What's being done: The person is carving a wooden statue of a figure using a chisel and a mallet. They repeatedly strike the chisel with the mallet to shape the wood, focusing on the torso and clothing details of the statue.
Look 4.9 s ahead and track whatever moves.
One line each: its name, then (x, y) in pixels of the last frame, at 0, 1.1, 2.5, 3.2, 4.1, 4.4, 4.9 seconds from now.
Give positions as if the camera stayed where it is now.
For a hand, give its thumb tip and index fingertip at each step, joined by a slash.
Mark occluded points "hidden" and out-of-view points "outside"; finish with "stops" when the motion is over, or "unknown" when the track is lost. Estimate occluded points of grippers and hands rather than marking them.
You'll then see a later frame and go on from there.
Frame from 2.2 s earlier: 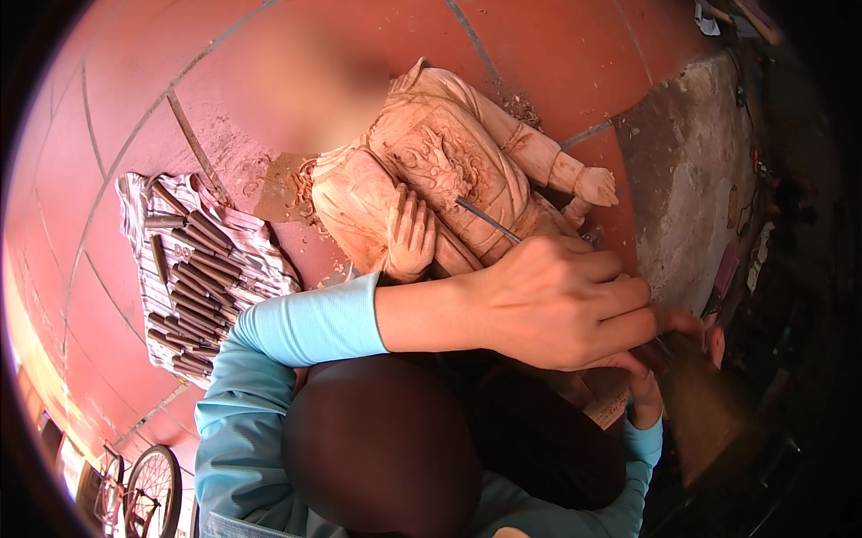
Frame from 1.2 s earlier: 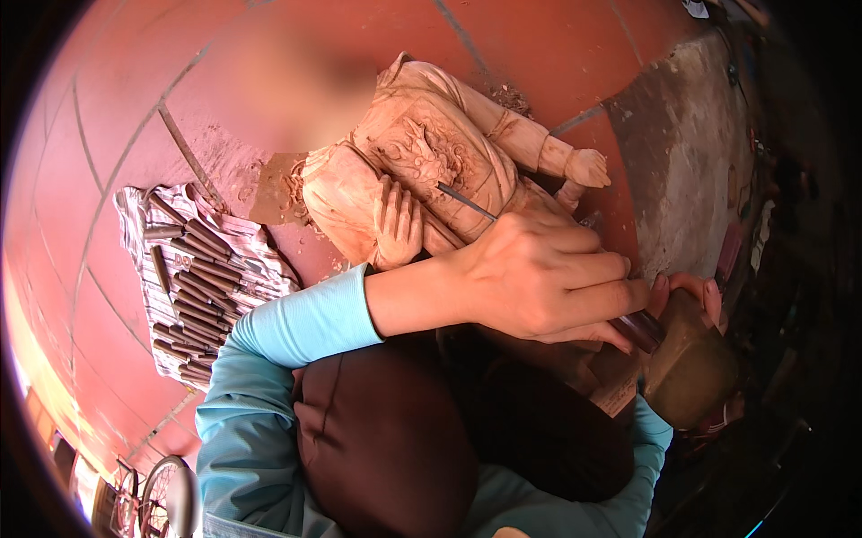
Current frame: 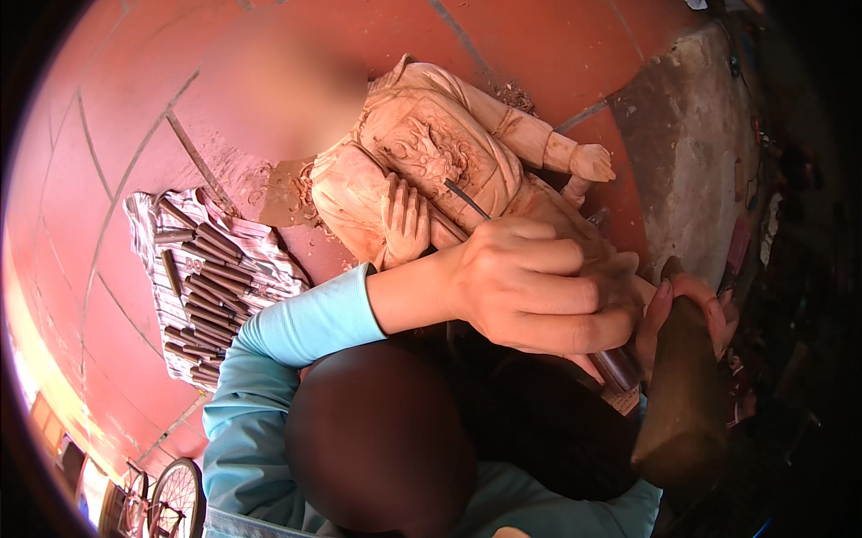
green mallet: (684, 383) (703, 356) (696, 374) (686, 371) (628, 390) (641, 400) (623, 392)
narrow chisel with dark wooden handle: (482, 214) (490, 216) (486, 214) (483, 212) (458, 220) (472, 224) (464, 204)
left hand: (598, 319)/(613, 309) (605, 326)/(641, 283) (598, 349)/(632, 296) (586, 365)/(621, 303) (545, 412)/(578, 355) (551, 396)/(581, 337) (532, 405)/(565, 342)
right hand: (661, 285)/(711, 293) (653, 281)/(698, 267) (656, 283)/(710, 288) (658, 272)/(704, 286) (655, 284)/(674, 319) (652, 286)/(682, 321) (656, 284)/(674, 317)

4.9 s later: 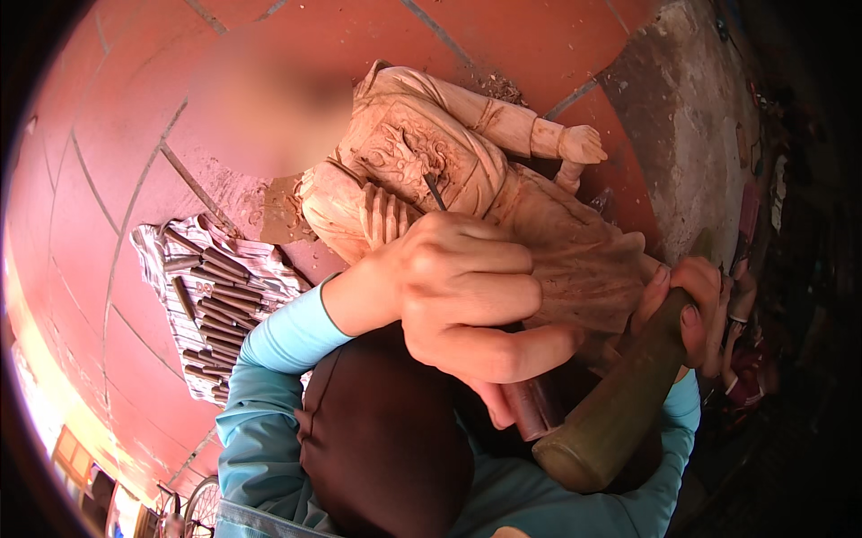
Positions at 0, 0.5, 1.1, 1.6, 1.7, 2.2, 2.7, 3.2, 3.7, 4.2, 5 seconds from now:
green mallet: (633, 390) (664, 397) (647, 393) (642, 387) (649, 388) (671, 393) (677, 391) (693, 381) (672, 367) (663, 359) (711, 378)
narrow chisel with dark wooden handle: (442, 206) (466, 219) (474, 240) (465, 215) (459, 213) (478, 230) (475, 216) (463, 217) (473, 213) (470, 226) (477, 204)
left hand: (526, 409)/(558, 343) (561, 323)/(576, 330) (569, 364)/(585, 347) (563, 379)/(589, 325) (556, 384)/(585, 327) (593, 326)/(631, 344) (603, 313)/(630, 302) (594, 308)/(608, 307) (592, 322)/(607, 302) (576, 316)/(606, 314) (601, 301)/(618, 270)
right hand: (665, 271)/(682, 307) (662, 274)/(693, 304) (664, 270)/(693, 304) (666, 270)/(694, 306) (667, 268)/(691, 305) (665, 273)/(709, 310) (662, 275)/(718, 305) (661, 273)/(719, 298) (656, 253)/(694, 283) (652, 247)/(683, 270) (667, 264)/(717, 285)

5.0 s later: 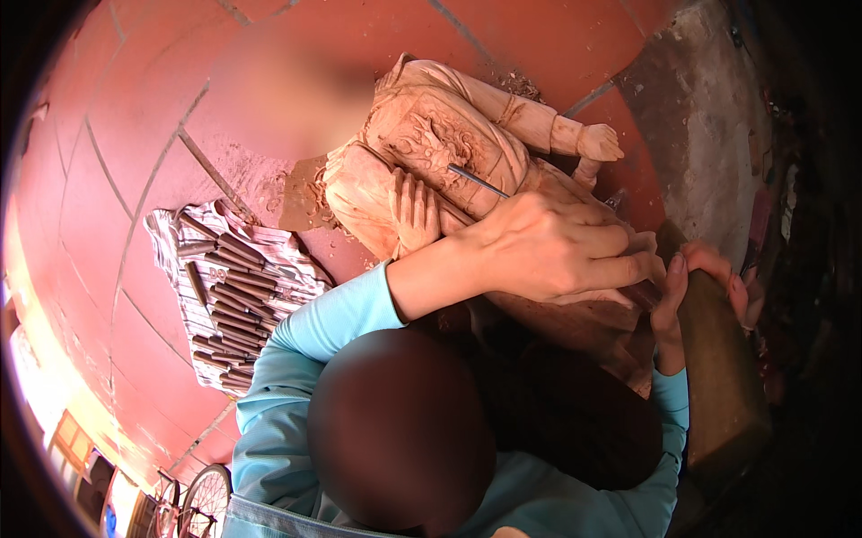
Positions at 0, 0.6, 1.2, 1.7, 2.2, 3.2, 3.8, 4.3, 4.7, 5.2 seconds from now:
green mallet: (719, 370) (702, 369) (697, 387) (692, 382) (668, 373) (697, 374) (688, 378) (692, 384) (624, 376) (650, 386)
narrow chisel with dark wooden handle: (501, 194) (489, 204) (495, 205) (492, 211) (495, 220) (497, 183) (503, 204) (493, 207) (464, 209) (480, 200)
left hand: (616, 291)/(633, 260) (607, 298)/(634, 305) (596, 303)/(611, 299) (595, 319)/(624, 309) (595, 335)/(629, 322) (629, 277)/(649, 244) (601, 291)/(642, 297) (589, 294)/(612, 311) (555, 336)/(578, 361) (587, 295)/(626, 322)
right hand: (679, 259)/(726, 278) (669, 265)/(731, 276) (664, 274)/(722, 287) (664, 275)/(715, 280) (664, 267)/(707, 294) (674, 273)/(728, 287) (666, 278)/(722, 298) (666, 279)/(719, 298) (660, 282)/(676, 303) (662, 279)/(699, 315)

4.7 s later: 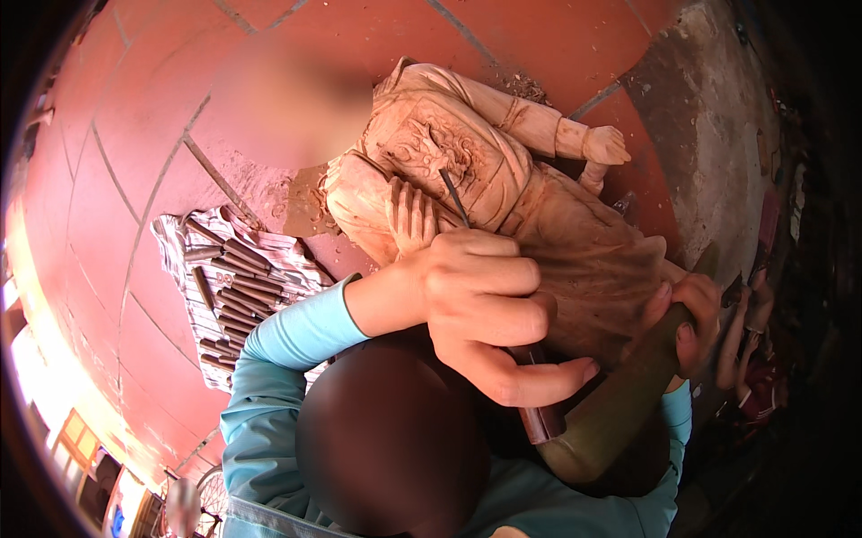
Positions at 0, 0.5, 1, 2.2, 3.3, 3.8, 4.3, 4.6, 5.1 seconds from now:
green mallet: (630, 390) (656, 402) (629, 401) (612, 231) (645, 222) (647, 212) (649, 202) stops
narrow chisel with dark wooden handle: (465, 219) (482, 209) (489, 217) (314, 289) (254, 293) hidden hidden hidden hidden
left hand: (558, 351)/(580, 378) (592, 309)/(632, 339) (571, 337)/(593, 355) (466, 285)/(445, 260) (284, 287)/(259, 288) (283, 313)/(280, 316) (290, 343)/(292, 349) (295, 341)/(297, 348) (291, 337)/(291, 343)
right hand: (670, 292)/(685, 317) (671, 289)/(708, 330) (673, 296)/(687, 339) (605, 279)/(616, 231) (629, 247)/(629, 210) unknown

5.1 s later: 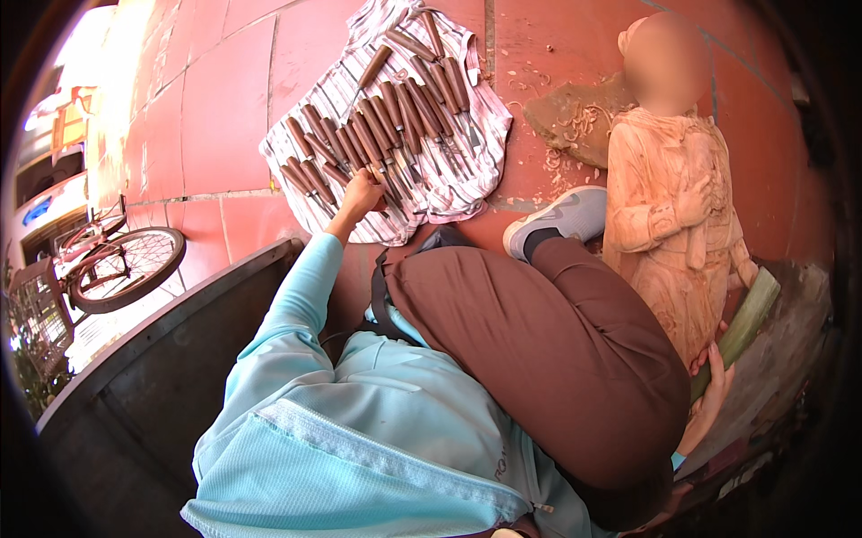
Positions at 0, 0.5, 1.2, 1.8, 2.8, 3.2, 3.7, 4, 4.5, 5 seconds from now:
green mallet: (739, 330) (739, 329) (740, 332) (736, 335) (721, 340) (725, 339) (723, 338) (720, 336) (788, 268) (819, 321)
chisel with flared brown wooden handle: hidden hidden hidden (450, 114) (711, 114) (712, 124) (704, 123) (698, 121) hidden hidden
left hand: (382, 180)/(373, 185) (384, 185)/(378, 183) (444, 148)/(440, 146) (468, 133)/(463, 133) (720, 190)/(723, 152) (719, 192)/(724, 163) (715, 192)/(722, 164) (710, 193)/(718, 165) (674, 197)/(689, 183) (668, 200)/(682, 184)
right hand: (716, 343)/(718, 340) (714, 343)/(713, 352) (716, 343)/(722, 330) (716, 342)/(724, 325) (704, 344)/(705, 338) (706, 346)/(707, 339) (706, 345)/(705, 340) (699, 346)/(708, 325) (782, 324)/(830, 304) unknown

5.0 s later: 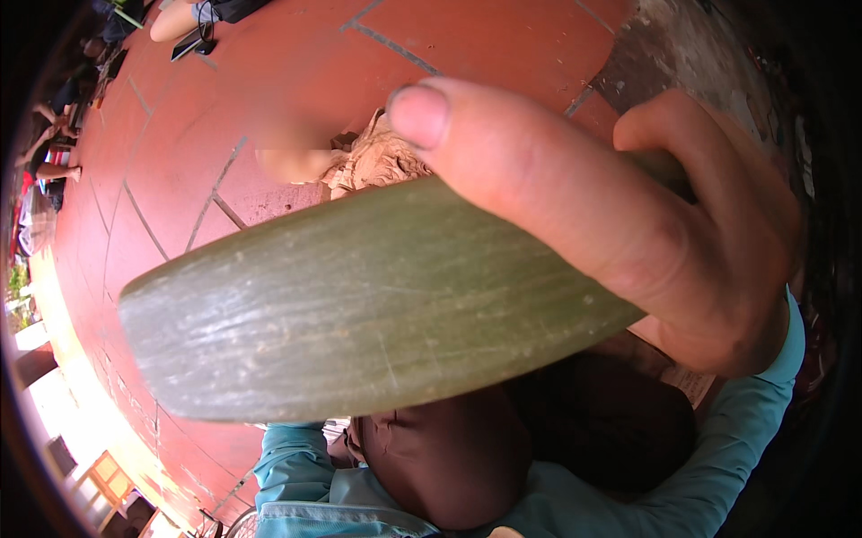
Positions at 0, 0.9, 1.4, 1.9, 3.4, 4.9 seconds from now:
green mallet: (397, 296) (416, 234) (419, 161) (424, 107) (605, 45) (763, 232)
chisel with flared brown wooden handle: hidden hidden hidden hidden (545, 285) (480, 206)
left hand: (396, 244)/(387, 220) (395, 256)/(387, 232) (349, 246)/(351, 230) (379, 199)/(375, 178) (539, 237)/(524, 170) (602, 264)/(600, 200)
right hand: (454, 240)/(399, 129) (504, 237)/(488, 81) (616, 173)/(613, 87) (610, 148)/(589, 48) (623, 110)/(621, 31) (662, 256)/(698, 193)

